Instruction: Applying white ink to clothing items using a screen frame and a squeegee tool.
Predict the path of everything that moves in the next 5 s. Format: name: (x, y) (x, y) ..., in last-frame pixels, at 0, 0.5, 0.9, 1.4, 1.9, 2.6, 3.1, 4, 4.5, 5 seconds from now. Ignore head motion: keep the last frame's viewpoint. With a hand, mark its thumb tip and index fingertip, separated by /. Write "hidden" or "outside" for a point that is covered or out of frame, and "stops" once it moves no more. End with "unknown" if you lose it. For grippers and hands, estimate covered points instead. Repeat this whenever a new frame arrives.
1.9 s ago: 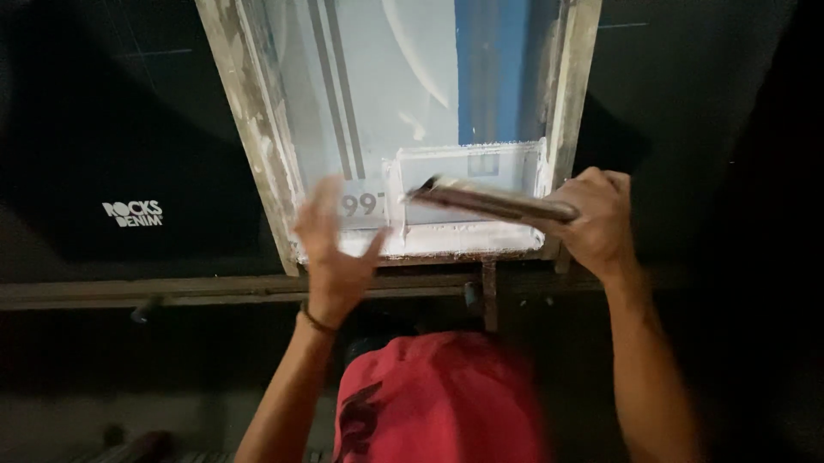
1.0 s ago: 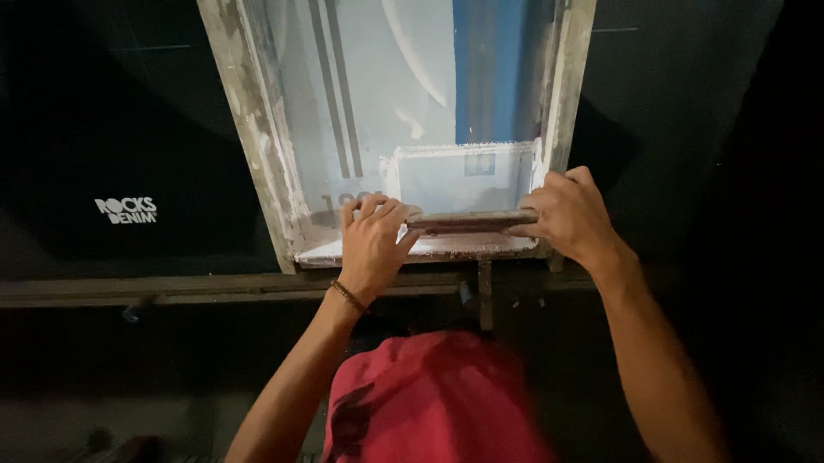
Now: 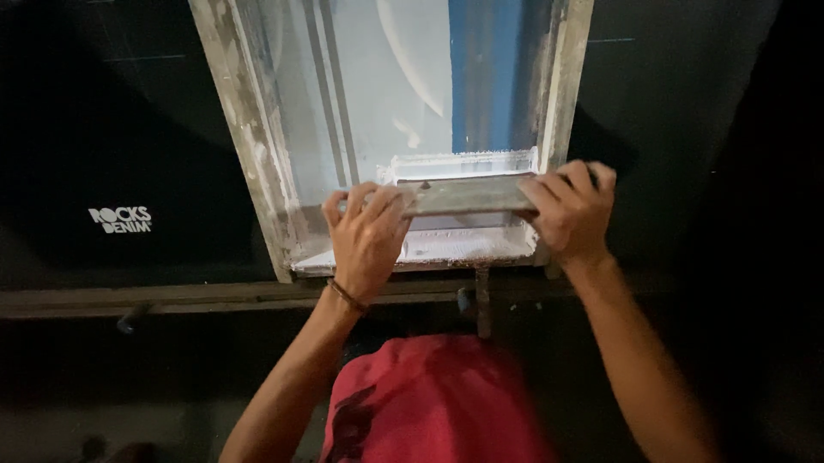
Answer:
wooden squeegee: (469, 195) (459, 256) (463, 222) (458, 229) (455, 276) (457, 275) (468, 246) (570, 191) (566, 187) (567, 178)
wooden screen printing frame: (404, 117) (404, 117) (404, 117) (404, 117) (404, 117) (404, 117) (404, 117) (394, 87) stops
left hand: (415, 204)/(405, 206) (407, 272)/(404, 270) (407, 231)/(400, 237) (408, 245)/(401, 239) (396, 291)/(401, 292) (405, 291)/(407, 291) (412, 250)/(412, 246) (281, 231)/(245, 213) (266, 219)/(256, 204) (253, 227)/(245, 201)
right hand: (501, 202)/(528, 187) (516, 265)/(505, 252) (525, 215)/(519, 221) (519, 229)/(508, 224) (516, 282)/(499, 271) (519, 272)/(505, 268) (512, 237)/(530, 238) (567, 224)/(564, 224) (569, 217)/(564, 219) (574, 208)/(566, 211)

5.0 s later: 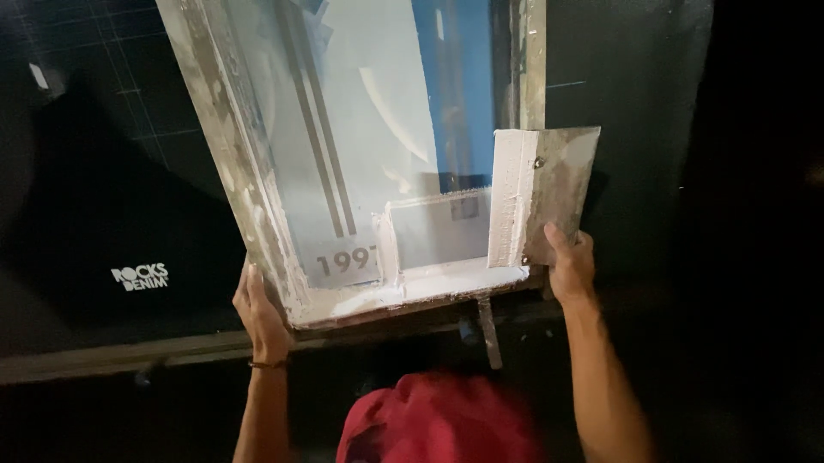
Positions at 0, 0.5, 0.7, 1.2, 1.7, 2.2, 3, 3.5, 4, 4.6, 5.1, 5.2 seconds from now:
wooden squeegee: (541, 197) (547, 187) (544, 188) (556, 185) (563, 181) (572, 183) (574, 182) (574, 177) (577, 177) (579, 176) (571, 169) (570, 171)
wooden screen printing frame: (375, 141) (375, 138) (365, 139) (367, 132) (377, 131) (394, 132) (389, 136) (372, 121) (379, 129) (364, 120) stops
left hand: (259, 266)/(251, 242) (240, 258)/(240, 239) (232, 272)/(256, 253) (239, 273)/(242, 246) (232, 275)/(245, 245) (249, 274)/(252, 246) (237, 278)/(247, 244) (219, 265)/(234, 230) (238, 269)/(248, 238) (272, 266)/(224, 259) (222, 267)/(236, 241) (221, 265)/(242, 235)
right hand: (549, 224)/(544, 226) (546, 211)/(548, 224) (554, 225)/(550, 216) (563, 225)/(558, 220) (568, 226)/(562, 225) (570, 240)/(572, 220) (576, 227)/(573, 213) (579, 221)/(575, 207) (585, 222)/(582, 207) (582, 222)/(588, 198) (571, 219)/(573, 203) (564, 232)/(568, 212)

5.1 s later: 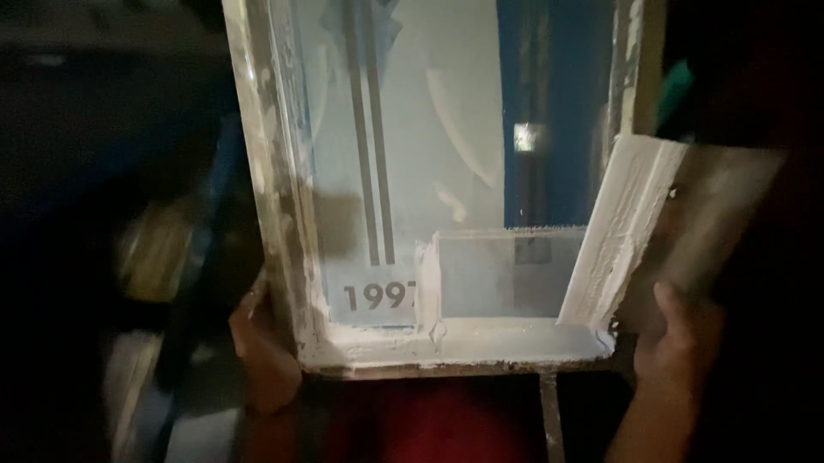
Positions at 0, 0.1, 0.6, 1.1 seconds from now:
wooden squeegee: (666, 235) (662, 236) (690, 244) (677, 234)
left hand: (251, 301)/(269, 269) (250, 299)/(277, 262) (255, 304)/(282, 265) (256, 294)/(285, 252)
right hand: (661, 294)/(662, 274) (645, 305)/(656, 284) (677, 305)/(679, 291) (678, 290)/(677, 274)

